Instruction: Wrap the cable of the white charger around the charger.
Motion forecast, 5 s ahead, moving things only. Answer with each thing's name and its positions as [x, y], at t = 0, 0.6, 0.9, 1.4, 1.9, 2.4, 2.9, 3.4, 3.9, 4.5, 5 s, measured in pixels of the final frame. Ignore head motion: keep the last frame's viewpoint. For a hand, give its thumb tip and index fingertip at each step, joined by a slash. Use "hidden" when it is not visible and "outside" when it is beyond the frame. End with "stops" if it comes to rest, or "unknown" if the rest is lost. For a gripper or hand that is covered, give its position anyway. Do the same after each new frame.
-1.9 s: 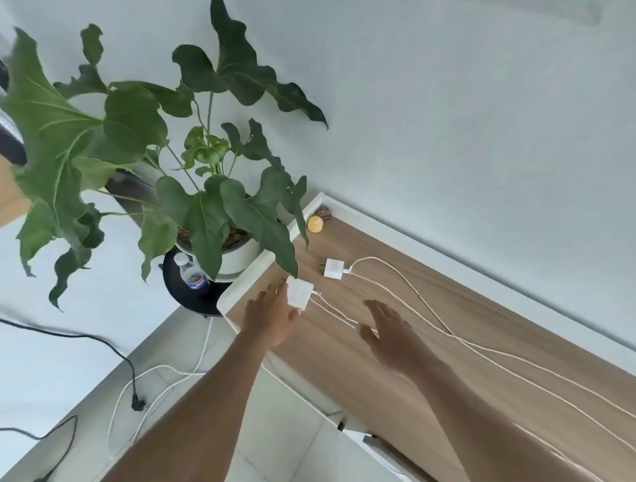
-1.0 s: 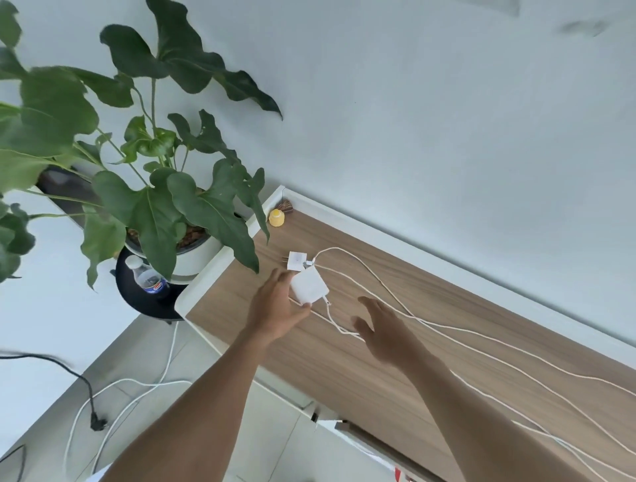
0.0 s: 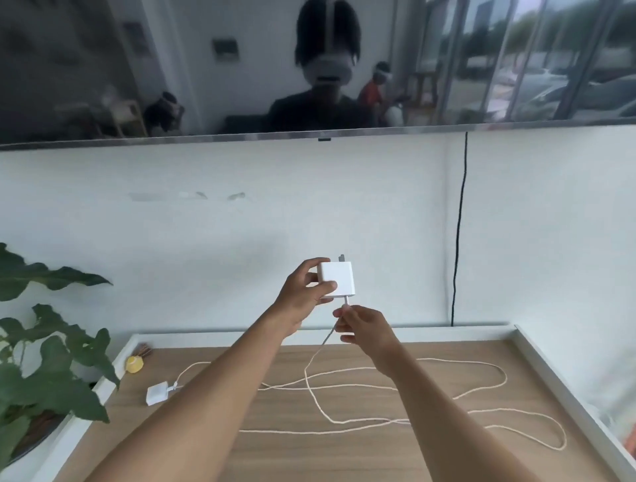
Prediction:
large white charger with cable: [337, 278] [407, 269] [403, 308] [390, 323] [395, 283] [414, 275] [423, 324] [414, 322] [407, 291] [432, 296] [436, 339]
left hand: [335, 287]/[331, 264] [407, 265]/[414, 247] [402, 303]/[415, 285] [386, 314]/[395, 303] [388, 278]/[379, 266] [408, 269]/[404, 260] [424, 318]/[439, 306] [417, 316]/[428, 303] [399, 281]/[395, 268] [430, 288]/[435, 279] [442, 327]/[455, 319]
right hand: [344, 306]/[334, 319] [418, 304]/[418, 322] [427, 309]/[437, 318] [426, 294]/[426, 302] [431, 299]/[425, 313] [437, 323]/[427, 332] [450, 306]/[452, 318] [451, 293]/[449, 307] [437, 307]/[429, 321] [435, 331]/[424, 344] [462, 303]/[460, 316]

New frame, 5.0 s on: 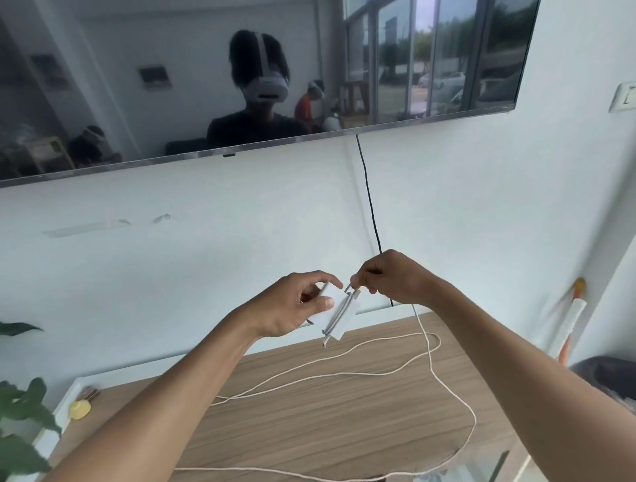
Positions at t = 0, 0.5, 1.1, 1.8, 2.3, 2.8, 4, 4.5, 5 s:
large white charger with cable: [335, 311] [322, 282] [324, 263] [327, 308] [315, 280] [304, 254] [310, 289] [303, 268] [324, 280]
left hand: [333, 299]/[344, 290] [321, 273]/[323, 263] [314, 253]/[316, 249] [325, 295]/[332, 284] [312, 267]/[308, 256] [293, 245]/[293, 250] [308, 276]/[306, 265] [295, 258]/[293, 260] [312, 267]/[319, 269]
right hand: [351, 277]/[354, 289] [347, 275]/[349, 288] [333, 296]/[329, 311] [345, 276]/[346, 290] [337, 266]/[341, 282] [320, 298]/[318, 316] [330, 268]/[329, 279] [315, 301]/[313, 319] [327, 309]/[323, 325]

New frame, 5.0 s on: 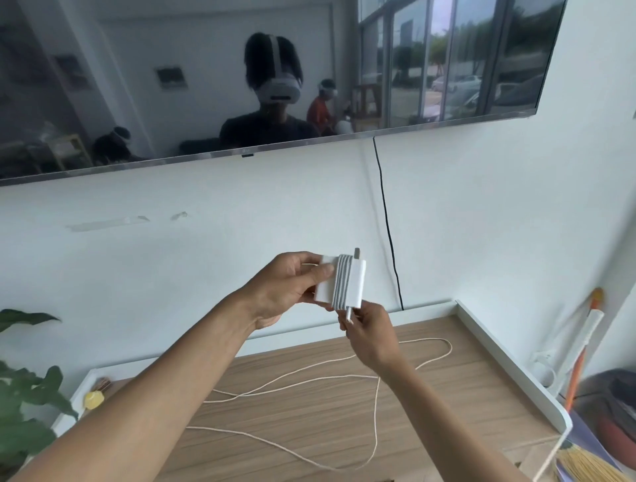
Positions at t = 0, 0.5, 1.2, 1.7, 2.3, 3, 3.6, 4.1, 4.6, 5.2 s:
large white charger with cable: [341, 281] [327, 312] [326, 273] [333, 264] [327, 320] [315, 283] [330, 267] [324, 327] [316, 296] [323, 276]
left hand: [330, 269]/[336, 270] [327, 299]/[329, 293] [321, 259]/[316, 260] [322, 251]/[326, 263] [327, 303]/[330, 302] [311, 268]/[308, 278] [316, 252]/[327, 265] [329, 306]/[328, 307] [321, 278]/[313, 285] [311, 260]/[317, 276]
right hand: [342, 310]/[338, 326] [349, 274]/[342, 287] [340, 282]/[348, 302] [332, 305]/[320, 312] [352, 281]/[346, 291] [328, 294]/[331, 311] [332, 308]/[333, 330] [353, 279]/[345, 290] [334, 280]/[338, 296] [323, 318]/[314, 326]

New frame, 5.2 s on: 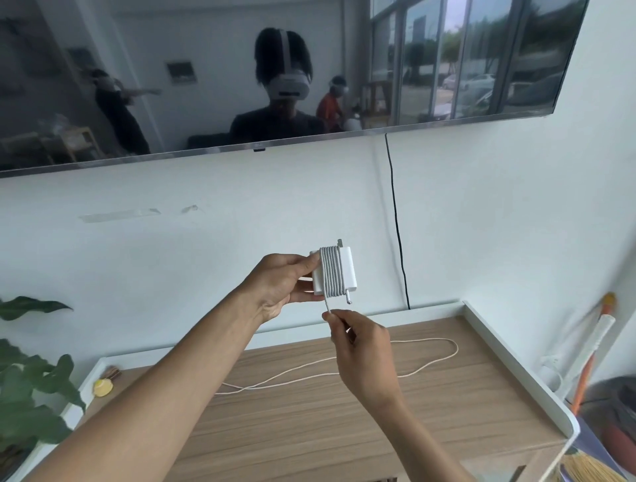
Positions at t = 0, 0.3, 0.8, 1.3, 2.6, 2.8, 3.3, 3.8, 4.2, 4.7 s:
large white charger with cable: [333, 271] [348, 292] [338, 334] [325, 314] [339, 344] [330, 352] [316, 316] [291, 283] [270, 283] [258, 293]
left hand: [321, 256]/[326, 272] [334, 274]/[342, 280] [336, 311]/[339, 317] [329, 294]/[320, 301] [333, 323]/[337, 323] [329, 332]/[333, 330] [309, 301]/[306, 271] [280, 275]/[285, 266] [260, 277]/[264, 269] [249, 285]/[254, 277]
right hand: [332, 313]/[323, 321] [352, 322]/[348, 338] [364, 288]/[357, 298] [348, 294]/[351, 312] [353, 313]/[344, 320] [350, 306]/[346, 317] [334, 302]/[335, 319] [311, 281]/[299, 273] [284, 271]/[279, 273] [278, 278]/[277, 273]

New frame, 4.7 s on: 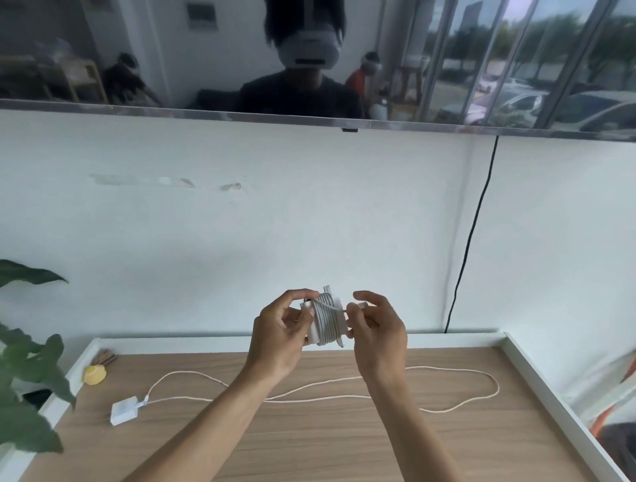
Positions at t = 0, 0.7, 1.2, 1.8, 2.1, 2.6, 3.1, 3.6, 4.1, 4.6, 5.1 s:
large white charger with cable: [326, 319] [293, 302] [283, 306] [281, 300] [304, 313] [324, 319] [307, 329] [294, 334] [291, 352] [266, 417] [206, 453]
left hand: [313, 306]/[321, 298] [276, 287]/[285, 280] [266, 299]/[272, 288] [268, 295]/[275, 282] [291, 305]/[297, 291] [319, 309]/[311, 305] [299, 317]/[293, 312] [283, 324]/[280, 323] [276, 347]/[275, 348] [252, 419]/[250, 415] [185, 456]/[186, 452]
right hand: [354, 304]/[353, 297] [319, 290]/[314, 288] [301, 298]/[300, 298] [283, 308]/[296, 296] [296, 325]/[314, 312] [319, 330]/[334, 320] [329, 314]/[324, 316] [310, 327]/[307, 333] [310, 345]/[300, 350] [282, 408]/[278, 411] [220, 446]/[216, 444]

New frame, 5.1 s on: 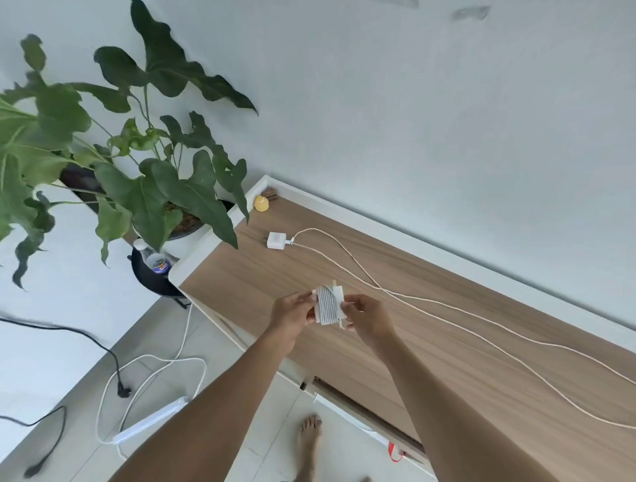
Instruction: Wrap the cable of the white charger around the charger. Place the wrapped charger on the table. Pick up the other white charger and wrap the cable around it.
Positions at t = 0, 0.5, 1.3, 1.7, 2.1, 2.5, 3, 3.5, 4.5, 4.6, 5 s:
small white charger with cable: [276, 241] [276, 241] [276, 241] [276, 239] [278, 245] [306, 225] [473, 210] outside outside outside outside
left hand: [315, 299]/[316, 296] [306, 302]/[305, 300] [296, 260]/[295, 266] [281, 242]/[265, 231] [280, 251]/[273, 233] [308, 236]/[304, 217] [492, 224]/[489, 202] outside outside outside outside
right hand: [343, 307]/[340, 303] [331, 314]/[330, 308] [343, 268]/[339, 276] [330, 252]/[327, 247] [322, 256]/[324, 245] [336, 243]/[341, 227] [483, 240]/[467, 257] outside outside outside outside

